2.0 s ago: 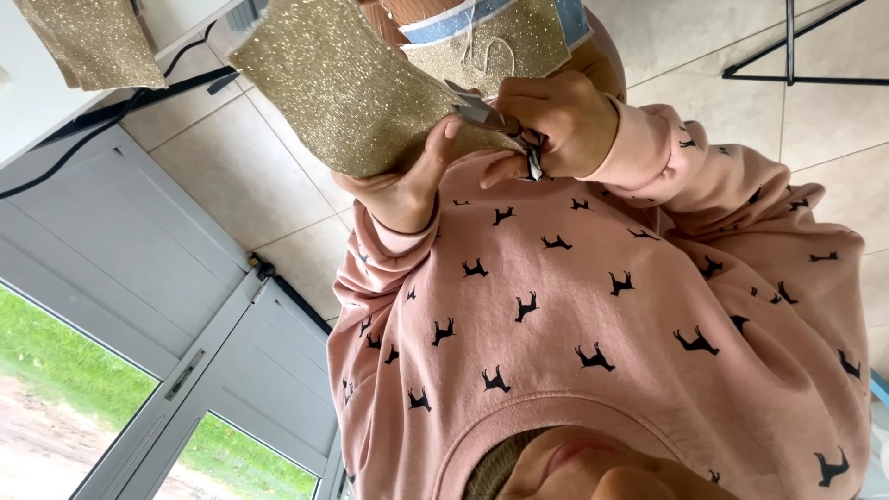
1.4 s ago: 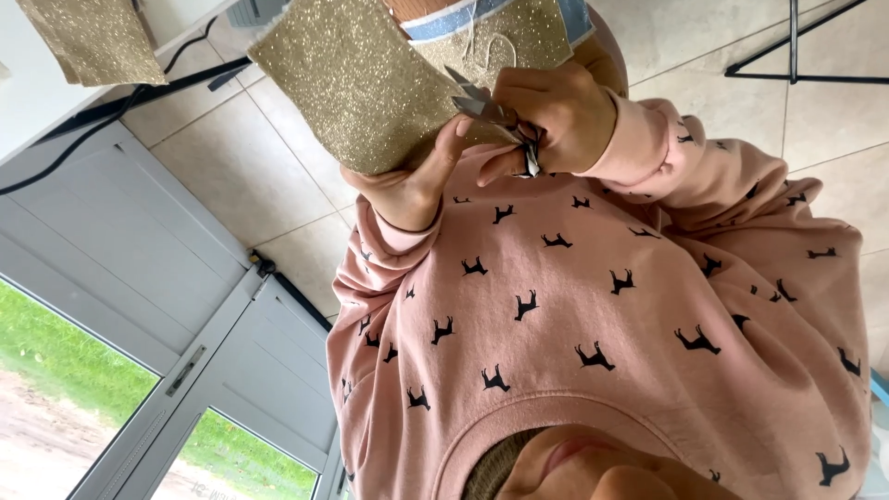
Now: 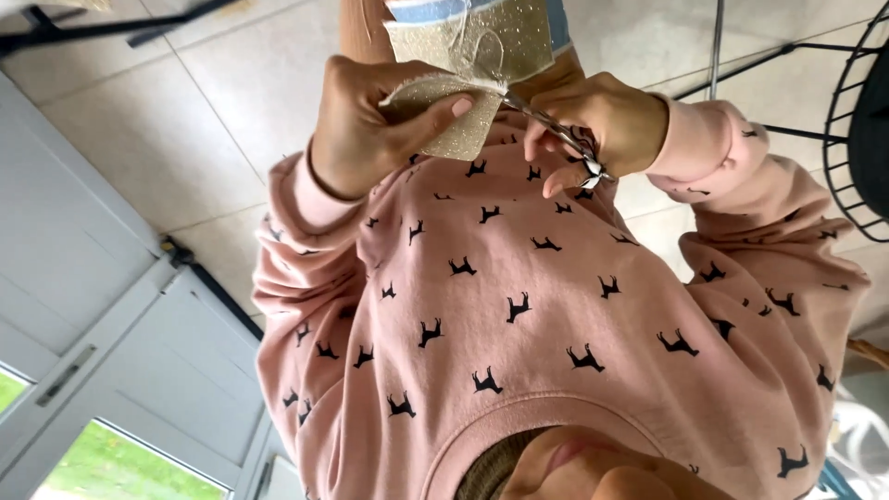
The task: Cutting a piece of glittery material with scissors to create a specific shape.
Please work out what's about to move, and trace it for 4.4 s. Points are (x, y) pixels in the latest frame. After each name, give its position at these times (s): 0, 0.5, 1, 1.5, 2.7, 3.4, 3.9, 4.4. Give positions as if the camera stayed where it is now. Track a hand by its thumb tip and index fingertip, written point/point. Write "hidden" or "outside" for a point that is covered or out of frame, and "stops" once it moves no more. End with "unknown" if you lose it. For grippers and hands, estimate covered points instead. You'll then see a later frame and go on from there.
metal scissors: (558, 132) (555, 136) (550, 136) (549, 138) (538, 144) stops
gold glitter fabric piece: (451, 114) (442, 122) (450, 126) (462, 137) (491, 156) (501, 166) (511, 170) (513, 170)
left hand: (464, 103)/(460, 102) (470, 110)/(463, 105) (469, 112)/(460, 107) (469, 128)/(473, 113) (506, 142)/(518, 126) (513, 153)/(516, 141) (521, 156)/(521, 146) (523, 155)/(521, 149)
right hand: (544, 199)/(539, 157) (546, 199)/(551, 171) (546, 202)/(564, 168) (545, 190)/(563, 140) (537, 183)/(545, 132) (546, 178)/(568, 129) (543, 162)/(569, 131) (544, 176)/(569, 131)

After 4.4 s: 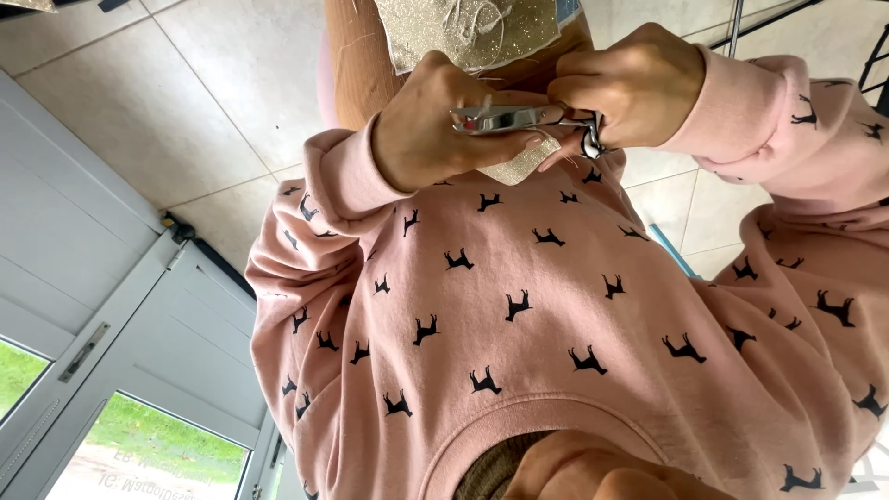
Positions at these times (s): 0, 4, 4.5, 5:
right hand: (548, 155)/(576, 104) (525, 58)/(536, 44) unknown

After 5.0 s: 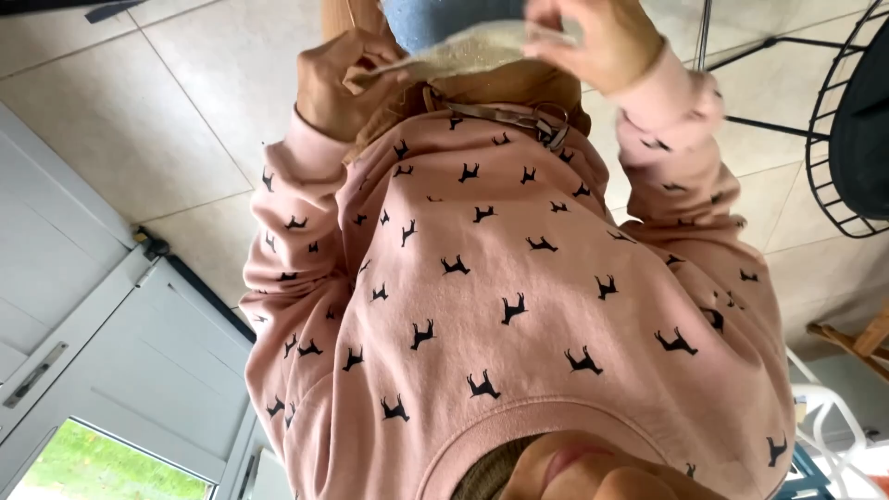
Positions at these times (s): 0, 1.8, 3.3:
gold glitter fabric piece: (465, 50) (472, 82) (430, 87)
left hand: (407, 67)/(395, 54) (467, 42)/(462, 44) (442, 128)/(432, 112)
right hand: (521, 40)/(537, 28) (497, 39)/(510, 39) (439, 87)/(444, 82)

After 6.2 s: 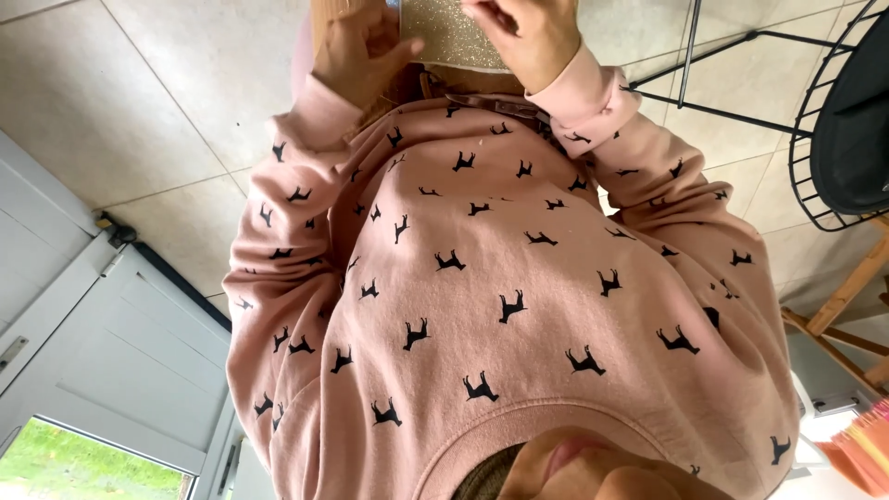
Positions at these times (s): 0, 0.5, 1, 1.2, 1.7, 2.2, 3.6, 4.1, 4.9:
metal scissors: (503, 107) (503, 107) (503, 107) (503, 107) (503, 107) (503, 107) (503, 107) (486, 99) (526, 123)
gold glitter fabric piece: (451, 33) (458, 56) (480, 47) (493, 50) (477, 41) (482, 27) outside (382, 3) (375, 35)
left hand: (412, 34)/(402, 28) (421, 19)/(419, 18) (474, 7)/outside (485, 12)/(478, 13) (459, 18)/(454, 17) (470, 38)/(458, 16) outside (425, 34)/outside (423, 78)/outside
right hand: outside/(464, 7) (441, 24)/(455, 29) (511, 9)/(519, 4) (497, 34)/(513, 37) (501, 23)/(515, 31) unknown

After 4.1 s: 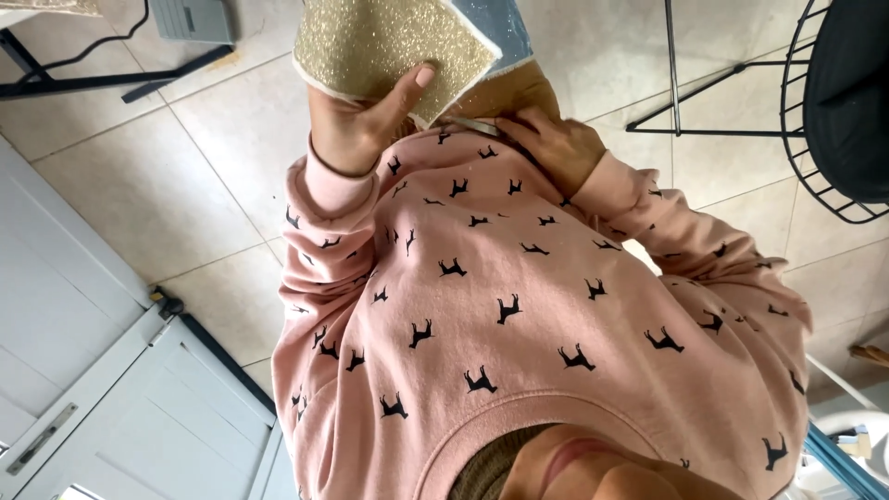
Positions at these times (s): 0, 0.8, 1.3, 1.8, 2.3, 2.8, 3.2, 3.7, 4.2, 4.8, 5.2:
metal scissors: (486, 129) (516, 136) (512, 135) (516, 138) (515, 137) (515, 132) stops
gold glitter fabric piece: (394, 53) (390, 78) (389, 80) (404, 83) (410, 86) (416, 88) (425, 94) (437, 98) (445, 98) (418, 69) (424, 82)
left hand: (429, 74)/(385, 18) (430, 110)/(392, 40) (431, 121)/(399, 51) (443, 126)/(400, 50) (451, 132)/(396, 55) (456, 140)/(436, 115) (460, 150)/(437, 106) (470, 154)/(447, 100) (473, 153)/(452, 92) (435, 107)/(422, 94) (467, 106)/(446, 90)
right hand: (527, 144)/(501, 114) (496, 199)/(495, 148) (490, 191)/(509, 162) (490, 201)/(506, 165) (488, 200)/(505, 168) (485, 193)/(507, 166) (482, 193)/(505, 155) (482, 193)/(523, 162) (487, 194)/(521, 155) (478, 184)/(502, 160) (473, 191)/(492, 137)

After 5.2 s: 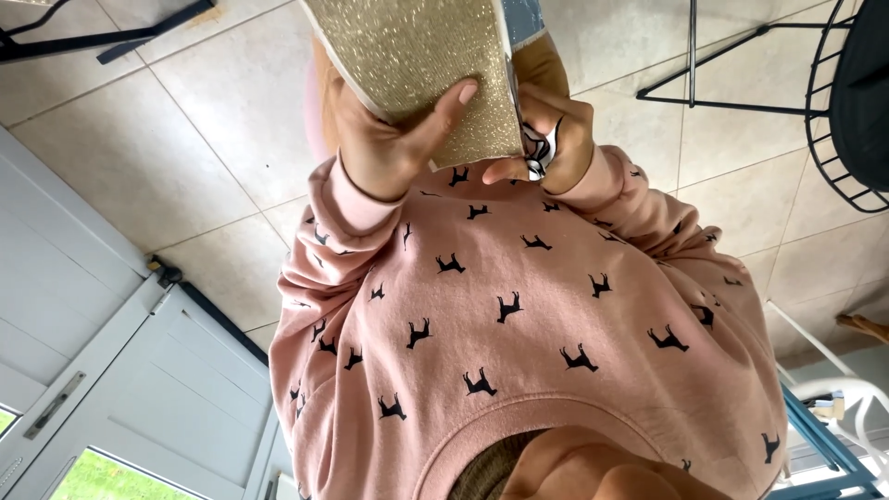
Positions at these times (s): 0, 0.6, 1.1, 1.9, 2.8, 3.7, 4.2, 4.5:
metal scissors: (522, 114) (523, 110) (526, 107) (522, 107) (527, 97) (546, 77) (529, 91) (538, 135)
gold glitter fabric piece: (424, 67) (429, 71) (437, 73) (436, 62) (450, 72) (441, 87) (439, 125) (428, 123)
left hand: (471, 92)/(448, 76) (478, 106)/(460, 85) (491, 115)/(471, 90) (462, 74)/(458, 88) (473, 89)/(466, 102) (455, 119)/(424, 147) (452, 112)/(416, 137) (442, 109)/(402, 132)
right hand: (478, 181)/(498, 121) (480, 180)/(493, 108) (483, 182)/(493, 110) (479, 181)/(496, 102) (481, 169)/(498, 108) (510, 131)/(510, 100) (511, 99)/(501, 118) (527, 198)/(526, 153)

